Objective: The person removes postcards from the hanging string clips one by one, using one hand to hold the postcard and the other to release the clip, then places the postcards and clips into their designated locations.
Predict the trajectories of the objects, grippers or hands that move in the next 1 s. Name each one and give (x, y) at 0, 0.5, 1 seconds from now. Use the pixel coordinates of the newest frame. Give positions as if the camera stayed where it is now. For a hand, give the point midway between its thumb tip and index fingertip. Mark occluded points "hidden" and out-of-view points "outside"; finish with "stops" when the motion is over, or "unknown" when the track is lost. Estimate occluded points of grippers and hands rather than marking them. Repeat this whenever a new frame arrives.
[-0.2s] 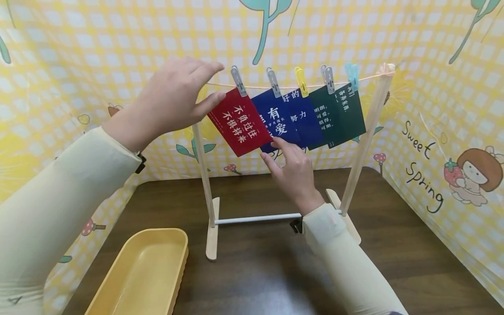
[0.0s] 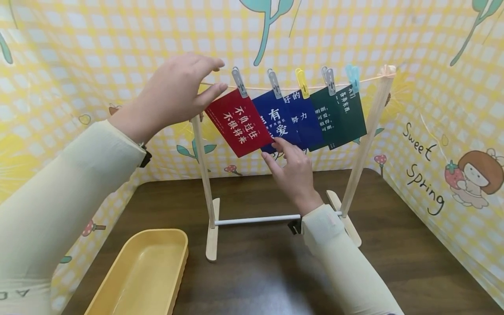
left hand: (218, 79) (227, 67) (232, 66)

